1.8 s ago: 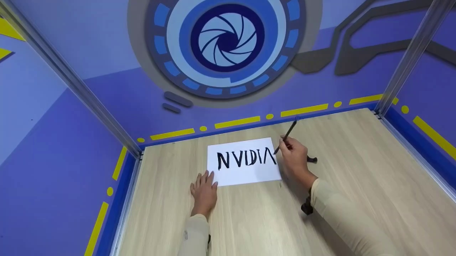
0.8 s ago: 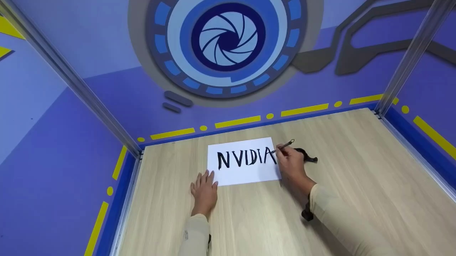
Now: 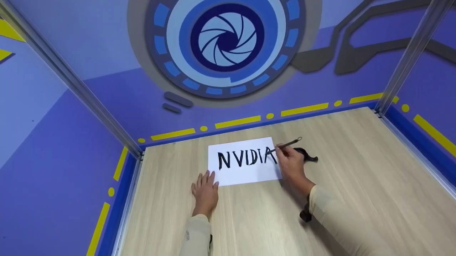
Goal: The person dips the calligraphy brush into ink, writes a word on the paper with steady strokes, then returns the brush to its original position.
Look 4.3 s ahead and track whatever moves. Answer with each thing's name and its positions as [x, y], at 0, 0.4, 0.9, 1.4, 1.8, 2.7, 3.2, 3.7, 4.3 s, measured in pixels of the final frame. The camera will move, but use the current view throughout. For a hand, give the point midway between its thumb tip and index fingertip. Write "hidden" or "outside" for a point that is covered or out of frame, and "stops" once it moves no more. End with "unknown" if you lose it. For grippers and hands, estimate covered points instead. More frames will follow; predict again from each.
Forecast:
dark calligraphy brush: [286, 145] [296, 138] [322, 130] [317, 145] [317, 147] stops
right hand: [278, 150] [289, 144] [317, 136] [314, 147] [313, 150] stops

